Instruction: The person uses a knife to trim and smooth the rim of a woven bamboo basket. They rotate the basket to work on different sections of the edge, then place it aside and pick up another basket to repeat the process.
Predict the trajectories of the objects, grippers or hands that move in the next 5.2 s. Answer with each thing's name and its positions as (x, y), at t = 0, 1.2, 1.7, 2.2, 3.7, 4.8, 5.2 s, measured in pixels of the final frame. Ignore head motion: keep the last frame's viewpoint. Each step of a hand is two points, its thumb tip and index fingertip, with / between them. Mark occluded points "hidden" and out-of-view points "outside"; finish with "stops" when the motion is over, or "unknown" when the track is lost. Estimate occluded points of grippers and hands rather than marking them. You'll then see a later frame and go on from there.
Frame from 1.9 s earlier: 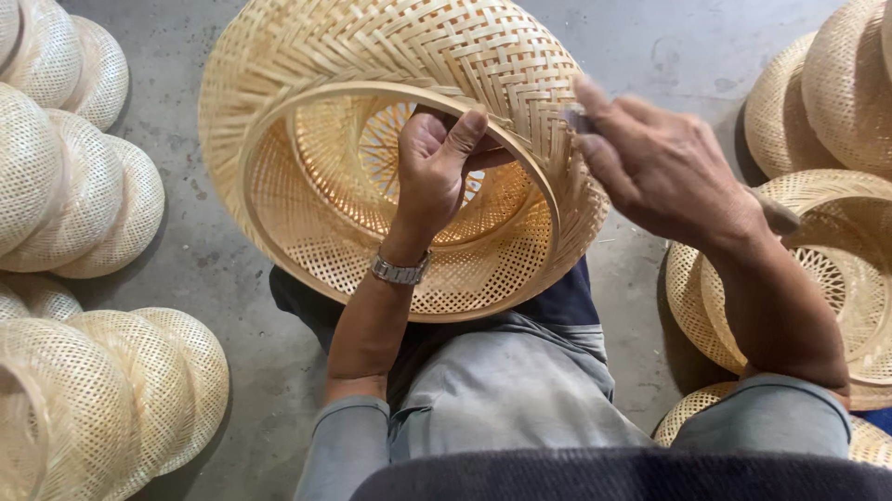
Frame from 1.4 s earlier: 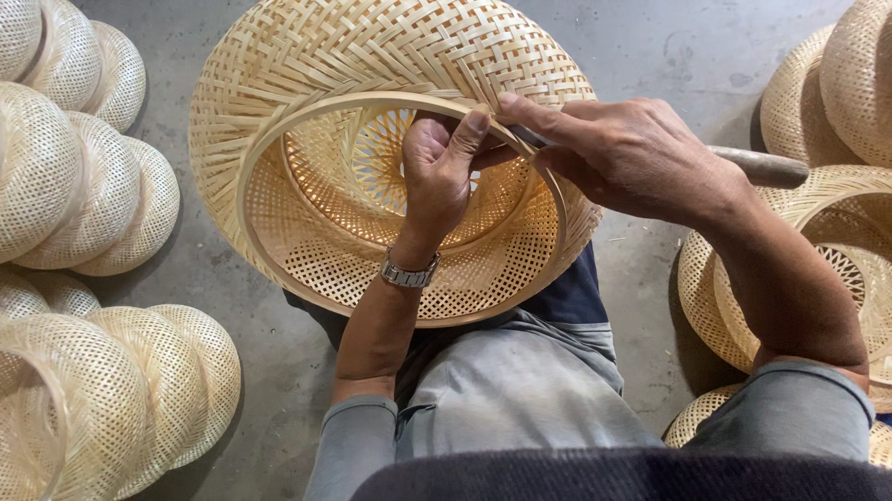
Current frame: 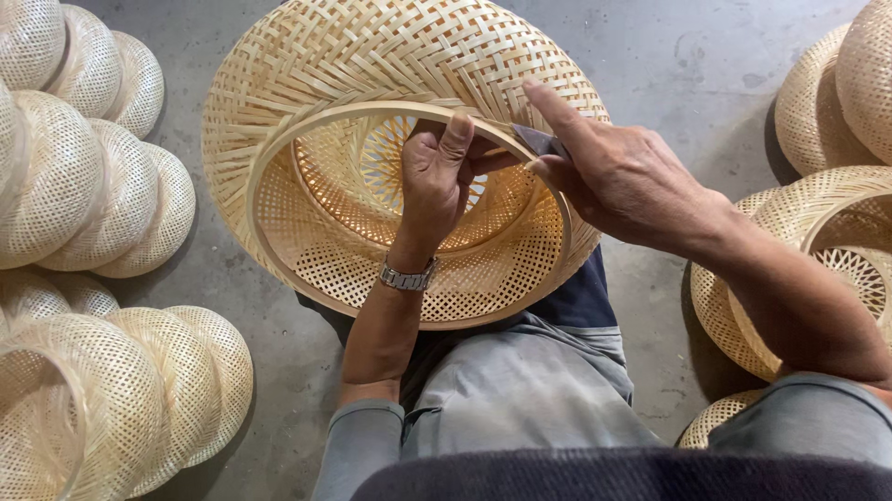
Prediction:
round woven bamboo basket: (404, 160) (407, 158) (406, 160) (408, 157) (354, 153) (389, 159) (389, 161)
knife with wooden handle: (613, 174) (605, 179) (607, 195) (605, 203) hidden (634, 194) (623, 172)
left hand: (455, 120)/(490, 118) (428, 112)/(478, 104) (427, 114)/(479, 105) (432, 113)/(482, 109) (372, 87)/(382, 75) (408, 101)/(419, 89) (410, 102)/(425, 86)
right hand: (541, 170)/(539, 85) (542, 185)/(531, 95) (534, 194)/(514, 107) (538, 200)/(517, 109) (513, 212)/(568, 128) (542, 175)/(565, 97) (512, 191)/(509, 122)

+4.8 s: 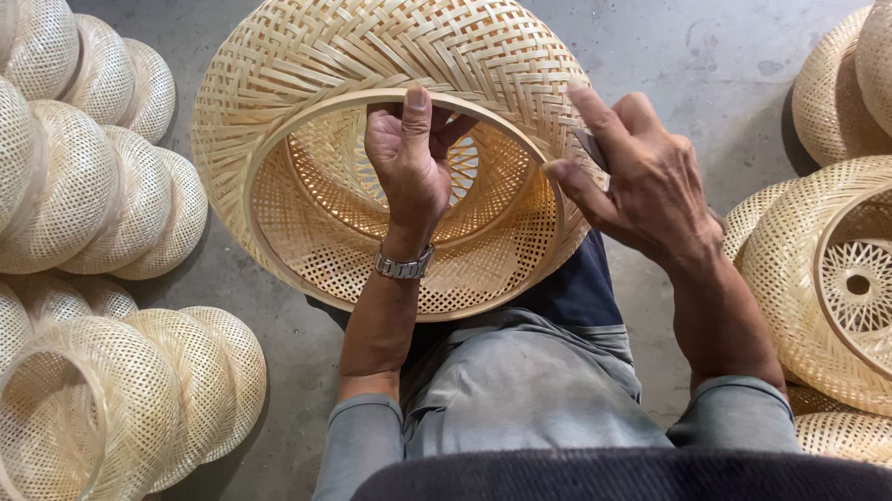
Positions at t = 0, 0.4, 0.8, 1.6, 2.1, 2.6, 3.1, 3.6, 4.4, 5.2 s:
round woven bamboo basket: (397, 153) (397, 155) (402, 152) (403, 147) (397, 149) (375, 141) (406, 136) (432, 139) (414, 168) (416, 179)
knife with wooden handle: (648, 188) (637, 165) (619, 169) (617, 164) (611, 134) (583, 230) (583, 261) (591, 264) (568, 267) (556, 256)
left hand: (416, 94)/(427, 82) (418, 95)/(434, 78) (424, 93)/(442, 81) (302, 130)/(306, 111) (329, 96)/(330, 77) (361, 79)/(363, 63) (355, 40)/(374, 39) (321, 32)/(335, 28) (345, 119)/(368, 117) (347, 165)/(367, 152)
right hand: (553, 168)/(578, 88) (522, 185)/(519, 114) (532, 171)/(523, 115) (551, 143)/(541, 97) (561, 103)/(569, 66) (515, 229)/(504, 219) (505, 274)/(508, 246) (516, 269)/(522, 252) (565, 226)/(553, 221) (544, 216)/(535, 218)

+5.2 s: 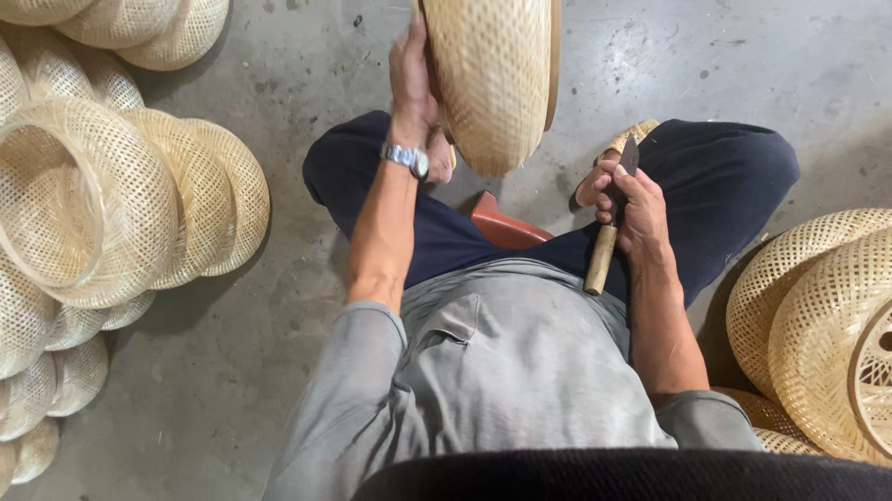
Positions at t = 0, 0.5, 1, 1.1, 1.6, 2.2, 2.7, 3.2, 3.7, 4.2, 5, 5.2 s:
round woven bamboo basket: (488, 70) (507, 76) (525, 69) (528, 63) (549, 69) (529, 77) (503, 65) (528, 65) (527, 82) (559, 92) (517, 62) (509, 56)
knife with wooden handle: (612, 216) (621, 175) (620, 68) (620, 67) (629, 82) (597, 167) (587, 167) (640, 111) (634, 90) (643, 82) (639, 189) (611, 194)
left hand: (412, 22)/(439, 10) (437, 90)/(460, 84) (452, 114)/(469, 122) (455, 119)/(476, 123) (435, 69)/(496, 77) (425, 52)/(464, 55) (411, 59)/(451, 67) (441, 95)/(464, 109) (440, 124)/(466, 136) (431, 27)/(506, 39) (448, 34)/(479, 17) (442, 49)/(469, 29)
right hand: (619, 167)/(606, 165) (614, 130)/(599, 126) (608, 8)/(594, 31) (603, 15)/(593, 27) (593, 69)/(591, 60) (564, 155)/(562, 149) (552, 159)/(555, 148) (640, 56)/(619, 50) (608, 51)/(596, 46) (604, 54)/(599, 62) (625, 127)/(619, 103) (587, 151)/(589, 120)

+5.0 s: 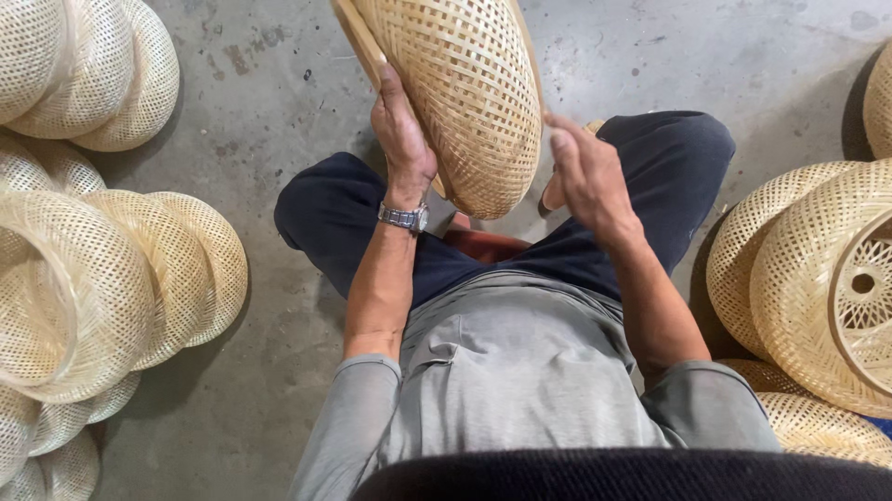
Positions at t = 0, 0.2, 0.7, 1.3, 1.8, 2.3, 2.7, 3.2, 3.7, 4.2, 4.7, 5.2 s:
round woven bamboo basket: (453, 90) (444, 87) (427, 95) (420, 101) (444, 114) (449, 111) (450, 112) (454, 115) (454, 118) (489, 123) (460, 96) (416, 81)
knife with wooden handle: (585, 188) (560, 198) (548, 214) (547, 207) (600, 186) (582, 193) (574, 124) (553, 100) (556, 121) (591, 140) (588, 170) (576, 191)
left hand: (383, 77)/(410, 56) (379, 91)/(403, 68) (384, 117)/(406, 96) (396, 130)/(413, 110) (389, 126)/(403, 106) (388, 124)/(406, 105) (411, 156)/(412, 120) (437, 175)/(437, 152) (388, 169)/(424, 146) (391, 44)/(436, 35) (374, 63)/(408, 48) (330, 107)/(365, 94)
right hand: (559, 135)/(551, 113) (529, 161)/(526, 133) (513, 161)/(523, 105) (505, 161)/(506, 114) (586, 108)/(594, 70) (572, 127)/(558, 133) (556, 63)/(543, 69) (530, 40)/(520, 57) (516, 86)/(508, 86) (561, 107)/(550, 92) (574, 127)/(568, 105) (584, 133)/(565, 141)

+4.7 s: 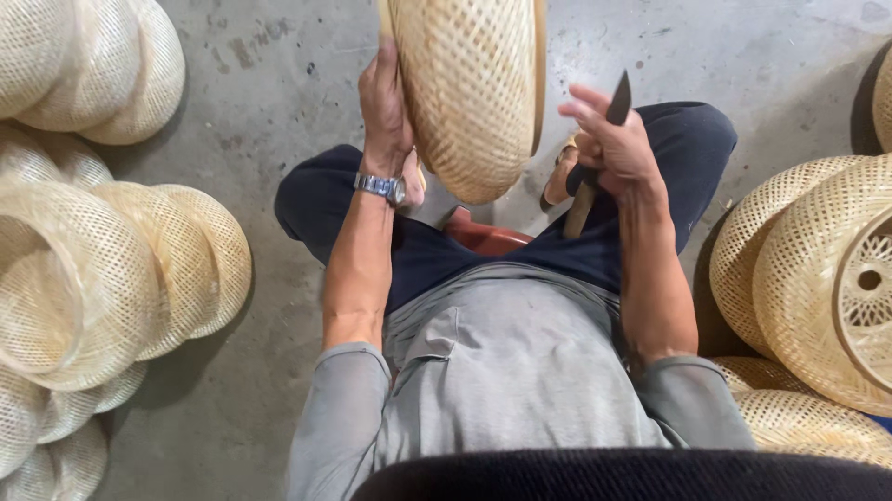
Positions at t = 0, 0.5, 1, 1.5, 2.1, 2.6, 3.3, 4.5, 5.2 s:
round woven bamboo basket: (467, 84) (422, 68) (429, 50) (436, 35) (442, 68) (447, 77) (440, 82) hidden (527, 100)
knife with wooden handle: (596, 159) (585, 181) (557, 177) (587, 160) (595, 155) (596, 161) (592, 162) (637, 134) hidden
left hand: (380, 49)/(414, 35) (336, 95)/(371, 82) unknown
right hand: (582, 114)/(577, 93) (593, 121)/(573, 129) (589, 85)/(547, 108) (642, 80)/(593, 82) (626, 74)/(589, 91) (626, 79)/(589, 99) (622, 78)/(582, 97) (638, 75)/(620, 78) (570, 19)/outside

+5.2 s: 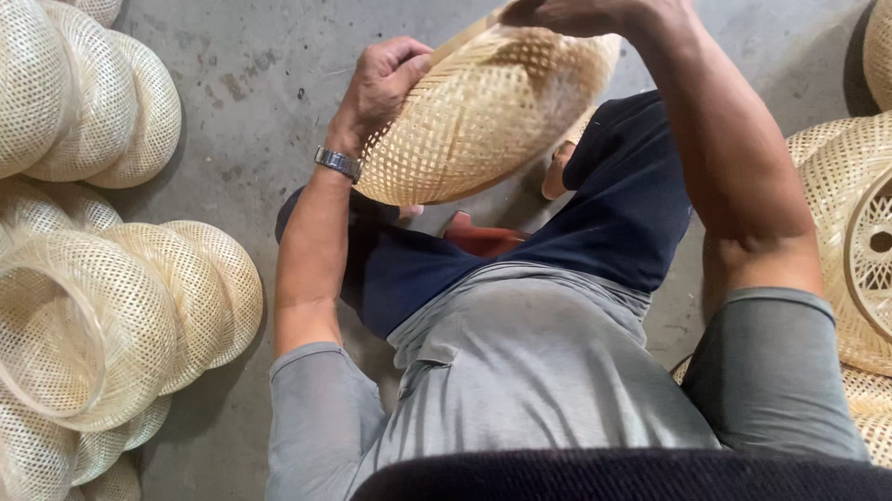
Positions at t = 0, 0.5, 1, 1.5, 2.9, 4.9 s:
left hand: (427, 60)/(435, 60) (451, 68)/(447, 74) (446, 40)/(443, 60) (449, 32)/(449, 51) (470, 46)/(471, 60) (302, 33)/(302, 16)
right hand: (508, 29)/(516, 5) (491, 69)/(505, 70) (556, 48)/outside (508, 186)/(462, 117) (515, 170)/(463, 151) unknown

